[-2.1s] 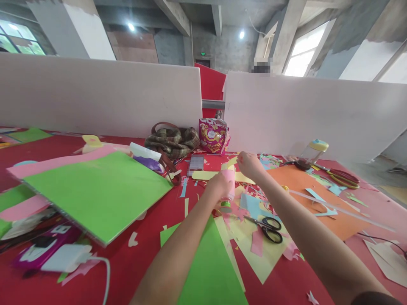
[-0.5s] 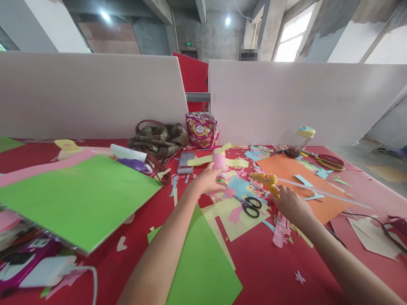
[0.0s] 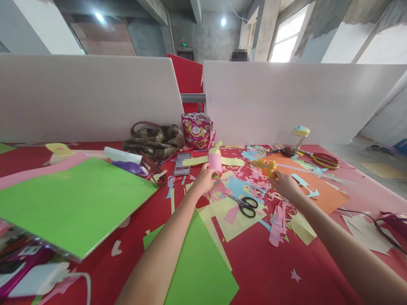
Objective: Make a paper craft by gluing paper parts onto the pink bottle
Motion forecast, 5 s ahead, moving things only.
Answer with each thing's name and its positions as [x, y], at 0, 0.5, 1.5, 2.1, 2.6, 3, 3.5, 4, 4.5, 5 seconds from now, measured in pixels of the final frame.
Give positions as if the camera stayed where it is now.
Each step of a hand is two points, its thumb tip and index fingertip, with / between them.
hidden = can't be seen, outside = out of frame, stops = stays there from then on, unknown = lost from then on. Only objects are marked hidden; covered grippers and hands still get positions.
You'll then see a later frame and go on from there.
left hand: [214, 181]/[219, 177] [220, 182]/[218, 176] [217, 175]/[215, 174] [216, 173]/[214, 174] [213, 174]/[218, 163] [219, 170]/[221, 163] [218, 168]/[219, 161] [205, 176]/[207, 179] [202, 204]/[201, 203] [196, 233]/[195, 219]
right hand: [270, 180]/[273, 181] [262, 179]/[263, 178] [225, 177]/[217, 168] [220, 176]/[218, 173] [221, 179]/[214, 174] [226, 178]/[218, 176] [227, 175]/[219, 171] [234, 191]/[230, 186] [249, 210]/[249, 209] [254, 210]/[251, 212]

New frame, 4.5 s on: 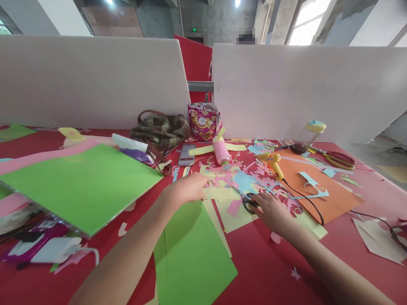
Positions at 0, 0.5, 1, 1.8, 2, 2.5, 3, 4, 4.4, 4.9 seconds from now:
small green paper sheet: [189, 239] [190, 235] [213, 223] [240, 216] [242, 216] [240, 216] [241, 216] [245, 209] [242, 211] [235, 206]
black-handled scissors: [247, 200] [247, 199] [253, 196] stops
left hand: [205, 196]/[204, 194] [198, 223]/[197, 209] [207, 192]/[207, 191] [226, 204]/[223, 192] [226, 203]/[227, 192] [220, 178]/[221, 167] [227, 168]/[230, 163] [228, 181]/[232, 188] [236, 210]/[228, 222] [229, 202]/[232, 202]
right hand: [252, 205]/[252, 204] [257, 205]/[254, 207] [260, 201]/[259, 202] [240, 221]/[240, 195] [239, 221]/[240, 196] [238, 221]/[241, 196] [239, 223]/[239, 200] [242, 215]/[245, 198] [239, 217]/[241, 197] [242, 210]/[238, 205]

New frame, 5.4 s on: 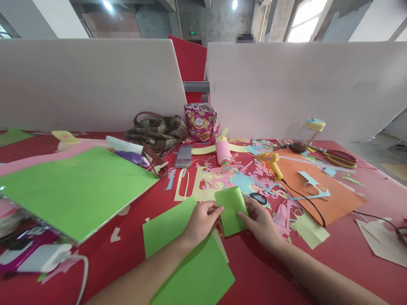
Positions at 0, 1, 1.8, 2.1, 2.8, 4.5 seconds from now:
small green paper sheet: [231, 210] [231, 211] [232, 211] [232, 216] [233, 223] [234, 225]
right hand: [240, 212]/[237, 205] [241, 210]/[234, 206] [240, 210]/[239, 211] [241, 211]/[238, 211] [241, 211]/[241, 214] [249, 213]/[237, 214]

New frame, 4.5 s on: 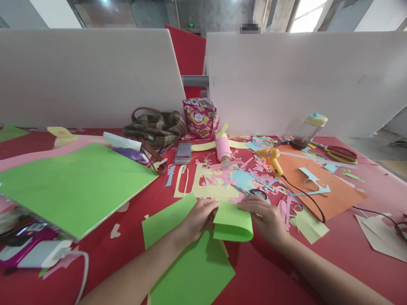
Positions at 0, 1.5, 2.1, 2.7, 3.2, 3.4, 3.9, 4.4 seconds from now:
small green paper sheet: [233, 221] [231, 224] [230, 230] [242, 237] [244, 254] [243, 252] [243, 253] [235, 237]
left hand: [221, 202]/[220, 213] [226, 207]/[215, 220] [226, 211]/[228, 220] [230, 215]/[230, 221] [233, 223]/[229, 235] [231, 222]/[226, 235] [232, 224]/[230, 232] [222, 210]/[220, 220]
right hand: [249, 210]/[237, 210] [238, 210]/[241, 215] [241, 206]/[244, 214] [242, 208]/[243, 215] [237, 224]/[233, 228] [237, 221]/[235, 222] [238, 226]/[234, 227] [243, 218]/[241, 221]

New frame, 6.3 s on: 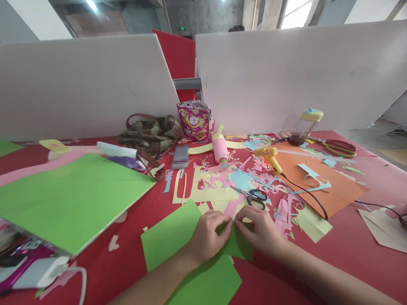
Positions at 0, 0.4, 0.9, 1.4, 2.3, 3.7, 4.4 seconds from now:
small green paper sheet: [238, 242] [237, 233] [237, 226] [241, 250] [232, 226] [223, 197] [228, 206]
left hand: [231, 223]/[235, 227] [225, 218]/[229, 223] [221, 208]/[224, 204] [231, 225]/[234, 230] [220, 211]/[224, 214] [211, 198]/[211, 201] [218, 202]/[220, 202]
right hand: [239, 222]/[236, 228] [243, 217]/[241, 223] [247, 212]/[244, 216] [239, 224]/[237, 229] [249, 207]/[245, 207] [254, 197]/[253, 202] [240, 223]/[231, 215]

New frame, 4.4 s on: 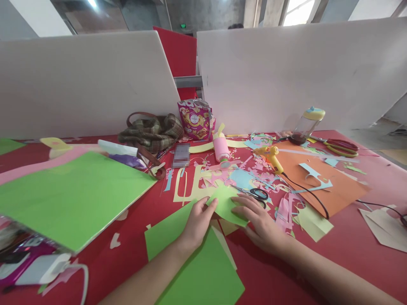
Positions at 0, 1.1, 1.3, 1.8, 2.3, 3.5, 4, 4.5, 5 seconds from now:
small green paper sheet: [229, 205] [241, 231] [242, 255] [234, 239] [226, 218] [231, 208] [231, 219] [226, 217] [227, 217]
black-handled scissors: [253, 195] [253, 195] [253, 195] [253, 195] [253, 195] [253, 195] [253, 195] [253, 195] [248, 185]
left hand: [219, 201]/[221, 201] [227, 210]/[229, 215] [233, 218]/[233, 226] [221, 210]/[220, 219] [214, 199]/[212, 210] [219, 201]/[220, 194] [216, 205]/[217, 199] [211, 213]/[222, 201] [216, 214]/[223, 199]
right hand: [241, 222]/[232, 214] [245, 211]/[246, 217] [241, 226]/[237, 231] [249, 221]/[244, 226] [254, 211]/[251, 215] [247, 214]/[250, 222] [251, 203]/[254, 209] [247, 212]/[244, 199] [241, 191]/[239, 188]

